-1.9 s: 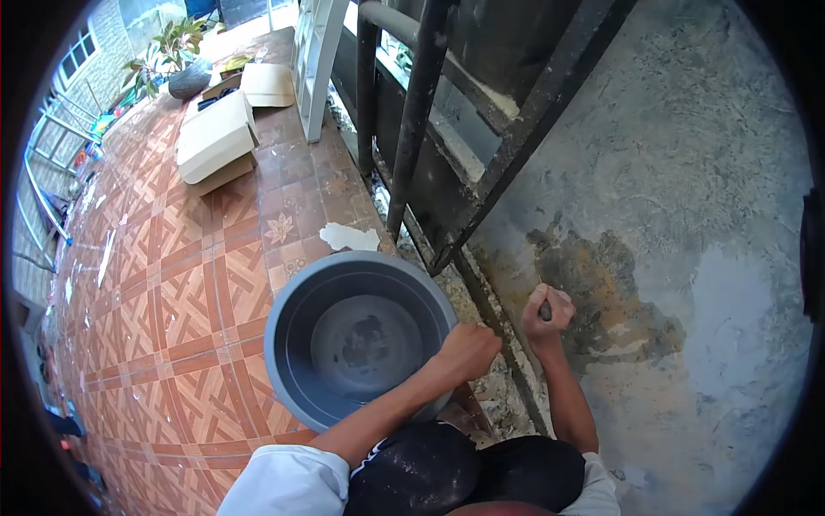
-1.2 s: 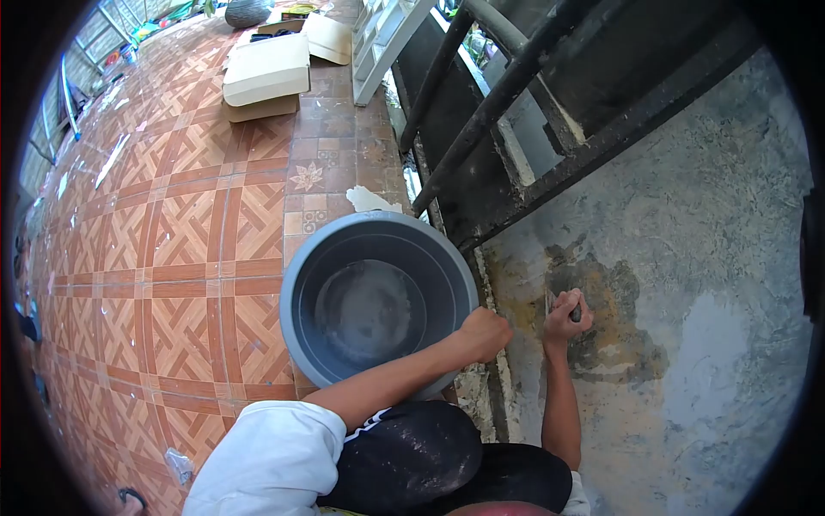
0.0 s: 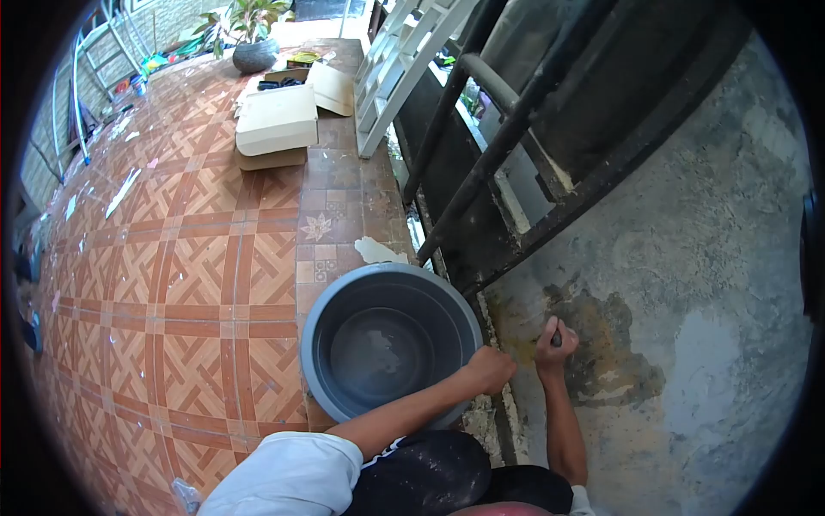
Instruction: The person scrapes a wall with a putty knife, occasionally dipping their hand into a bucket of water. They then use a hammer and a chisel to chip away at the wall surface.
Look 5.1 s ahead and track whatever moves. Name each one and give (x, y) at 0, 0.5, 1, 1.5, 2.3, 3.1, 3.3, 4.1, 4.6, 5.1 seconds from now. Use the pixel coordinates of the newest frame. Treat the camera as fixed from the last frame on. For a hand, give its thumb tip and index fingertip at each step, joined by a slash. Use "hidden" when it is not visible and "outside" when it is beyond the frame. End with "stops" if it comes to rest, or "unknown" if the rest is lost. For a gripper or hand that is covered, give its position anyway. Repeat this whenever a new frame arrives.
putty knife with dark handle: (554, 338) (547, 344) (566, 341) (550, 347) (543, 345) (545, 346) (538, 344) (551, 340) (538, 330) (542, 336)
right hand: (554, 317)/(550, 326) (546, 325)/(545, 332) (587, 326)/(577, 334) (552, 334)/(548, 339) (546, 336)/(542, 343) (541, 332)/(539, 334) (537, 333)/(533, 337) (554, 323)/(546, 333) (537, 317)/(532, 326) (541, 322)/(538, 331)

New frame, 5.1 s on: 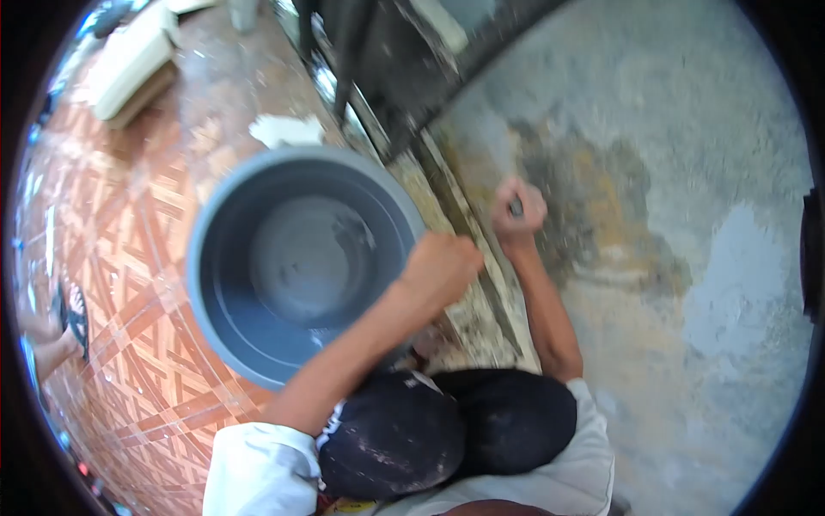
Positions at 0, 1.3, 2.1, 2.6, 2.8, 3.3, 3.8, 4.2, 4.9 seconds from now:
putty knife with dark handle: (516, 203) (563, 260) (582, 255) (558, 238) (557, 245) (578, 241) (545, 206) (525, 217) (516, 222)
right hand: (511, 181)/(508, 195) (592, 200)/(560, 226) (563, 220)/(567, 244) (553, 211)/(549, 226) (551, 218)/(547, 235) (605, 215)/(584, 239) (576, 183)/(557, 212) (529, 202)/(519, 216) (512, 208)/(505, 210)

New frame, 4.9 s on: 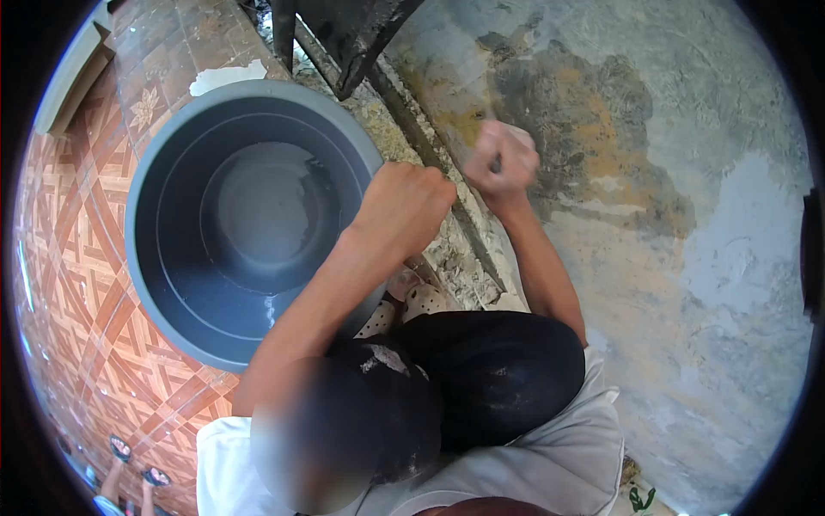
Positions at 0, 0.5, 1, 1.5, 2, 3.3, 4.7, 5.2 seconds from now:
putty knife with dark handle: (494, 146) (492, 144) (509, 150) (491, 149) (501, 148) (495, 138) (500, 122) (502, 120)
right hand: (489, 130)/(479, 132) (478, 126)/(473, 139) (489, 119)/(484, 138) (470, 128)/(469, 147) (489, 129)/(482, 149) (479, 109)/(474, 133) (469, 92)/(464, 122) (463, 91)/(463, 117)

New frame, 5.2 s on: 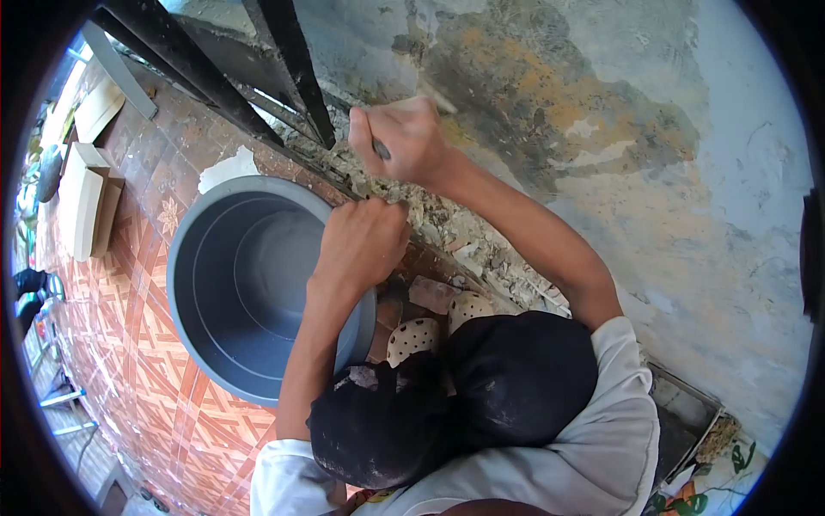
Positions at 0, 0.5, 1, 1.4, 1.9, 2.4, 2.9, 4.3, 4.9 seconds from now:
putty knife with dark handle: (407, 126) (403, 111) (405, 116) (404, 128) (414, 118) (415, 127) (414, 126) (522, 160) (560, 167)
left hand: (401, 222)/(388, 227) (401, 225)/(391, 225) (399, 224)/(388, 227) (398, 225)/(388, 228) (401, 223)/(387, 228) (400, 227)/(386, 230) (399, 226)/(387, 230) (300, 208)/(287, 238) (392, 110)/(411, 96)
right hand: (351, 124)/(369, 144) (366, 92)/(383, 119) (373, 108)/(386, 130) (346, 118)/(367, 140) (352, 101)/(374, 128) (362, 113)/(379, 135) (359, 114)/(377, 138) (544, 96)/(521, 128) (596, 100)/(577, 142)

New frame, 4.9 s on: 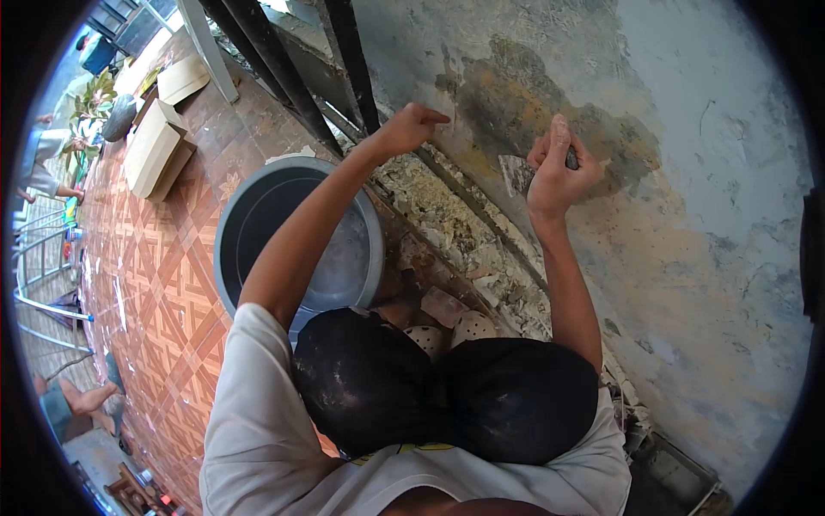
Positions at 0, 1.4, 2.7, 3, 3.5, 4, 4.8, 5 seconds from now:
putty knife with dark handle: (532, 172) (538, 176) (429, 148) (424, 149) (421, 149) (421, 156) (425, 147) (432, 147)
left hand: (426, 132)/(445, 124) (451, 98)/(468, 100) (410, 219)/(389, 229) (408, 225)/(392, 234) (409, 227)/(391, 233) (412, 227)/(389, 234) (415, 225)/(393, 229) (418, 222)/(395, 226)
right hand: (560, 118)/(548, 153) (576, 116)/(568, 159) (423, 133)/(431, 153) (419, 150)/(420, 158) (410, 144)/(414, 152) (405, 155)/(417, 169) (393, 149)/(403, 163) (391, 148)/(401, 161)

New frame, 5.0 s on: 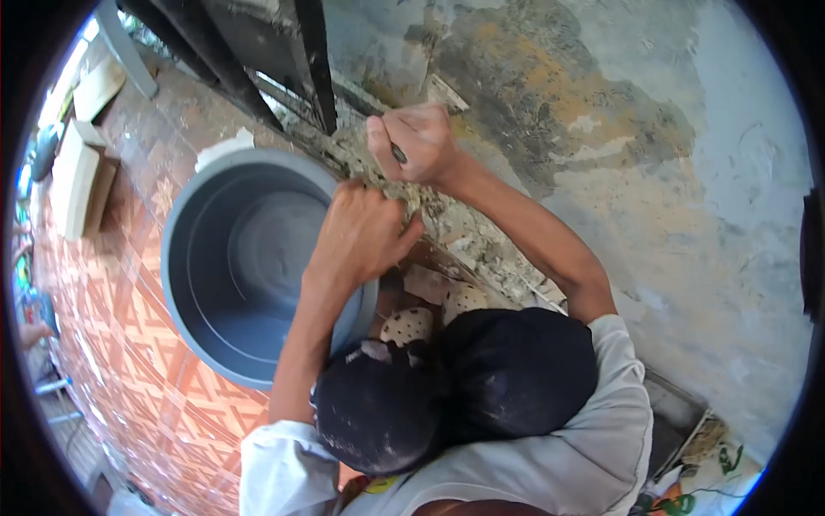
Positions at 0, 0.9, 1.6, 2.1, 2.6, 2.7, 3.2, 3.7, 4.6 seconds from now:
putty knife with dark handle: (427, 117) (447, 106) (426, 122) (446, 107) (463, 121) (447, 119) (441, 121) (442, 118) (438, 110)
right hand: (372, 123)/(386, 139) (380, 108)/(401, 127) (384, 115)/(401, 132) (384, 114)/(409, 135) (411, 120)/(423, 143) (407, 114)/(419, 135) (381, 129)/(399, 148) (394, 115)/(409, 137) (408, 94)/(418, 116)

